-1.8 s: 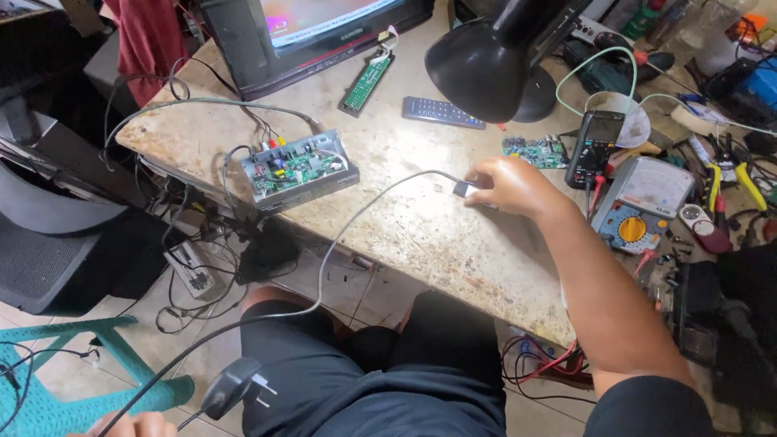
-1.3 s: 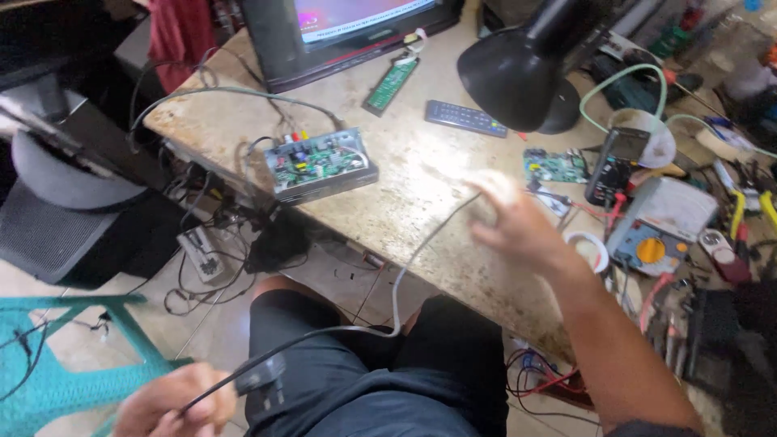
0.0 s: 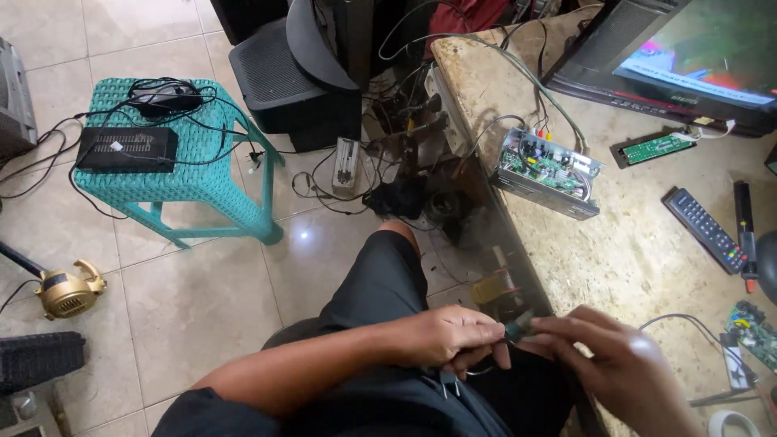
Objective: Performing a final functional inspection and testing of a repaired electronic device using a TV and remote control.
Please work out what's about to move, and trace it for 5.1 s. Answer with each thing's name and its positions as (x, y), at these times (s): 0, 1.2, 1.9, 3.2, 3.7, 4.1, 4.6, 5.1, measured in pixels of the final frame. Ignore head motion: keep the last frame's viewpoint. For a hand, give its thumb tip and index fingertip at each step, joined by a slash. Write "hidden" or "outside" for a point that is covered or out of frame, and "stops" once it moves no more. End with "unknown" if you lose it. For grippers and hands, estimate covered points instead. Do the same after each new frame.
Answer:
black power adapter with cable: (467, 359) (452, 344) (445, 344) (610, 330) (593, 316) (558, 296) (562, 296) (554, 290)
left hand: (504, 330)/(503, 366) (488, 309)/(497, 342) (491, 312)/(490, 344) (475, 313)/(448, 323) (484, 322)/(464, 326) (473, 295)/(456, 303) (459, 275)/(463, 303) (474, 297)/(466, 304)
right hand: (548, 346)/(537, 330) (639, 334)/(623, 296) (491, 341)/(491, 332) (474, 331)/(469, 330) (479, 327)/(485, 320) (481, 321)/(487, 314) (498, 307)/(495, 289) (476, 307)/(469, 299)

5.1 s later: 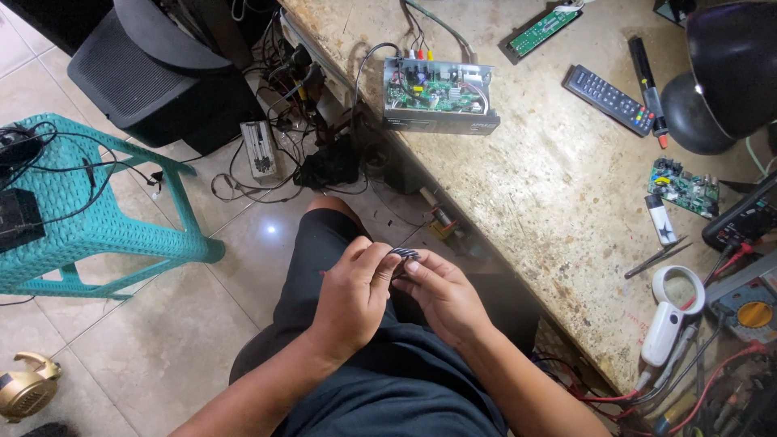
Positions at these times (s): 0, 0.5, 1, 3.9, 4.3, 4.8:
black power adapter with cable: (399, 261) (388, 257) (386, 261) (12, 142) stops
left hand: (394, 258)/(392, 267) (381, 248)/(373, 258) (379, 252)/(368, 263) unknown
right hand: (409, 263)/(401, 257) (410, 258)/(400, 254) (411, 250)/(403, 247) (433, 230)/(432, 222) (517, 136)/(517, 138) (511, 143)/(511, 139)

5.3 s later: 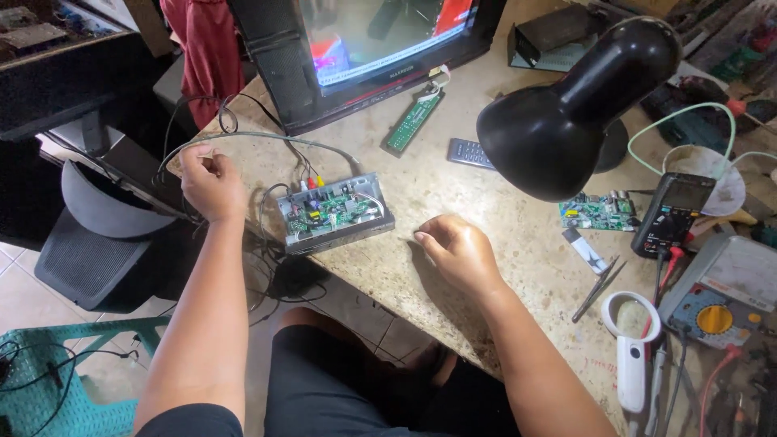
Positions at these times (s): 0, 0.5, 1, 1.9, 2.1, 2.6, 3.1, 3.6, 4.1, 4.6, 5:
black remote control: (474, 154) (479, 154) (468, 179) (447, 249) (457, 252) (422, 310) (430, 320) (432, 298) stops
left hand: (215, 153)/(209, 152) (216, 185)/(208, 187) (297, 241)/(293, 250) (309, 250)/(305, 263) (284, 252)/(291, 263) (190, 159)/(175, 170) (207, 146)/(186, 156) (204, 143)/(190, 158) stops
right hand: (419, 237)/(421, 230) (483, 178)/(496, 147) (464, 199)/(482, 174) (447, 244)/(457, 219) (454, 225)/(452, 226) (405, 280)/(399, 284) (407, 299)/(404, 308) (413, 289)/(411, 297) stops

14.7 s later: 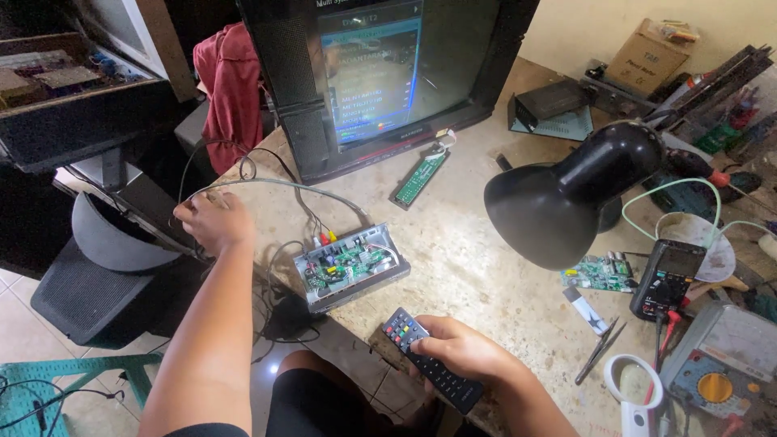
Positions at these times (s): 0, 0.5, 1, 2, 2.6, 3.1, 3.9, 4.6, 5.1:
right hand: (412, 346)/(409, 350) (415, 345)/(409, 348) (413, 340)/(406, 342) (422, 347)/(402, 312) (418, 346)/(400, 324) stops

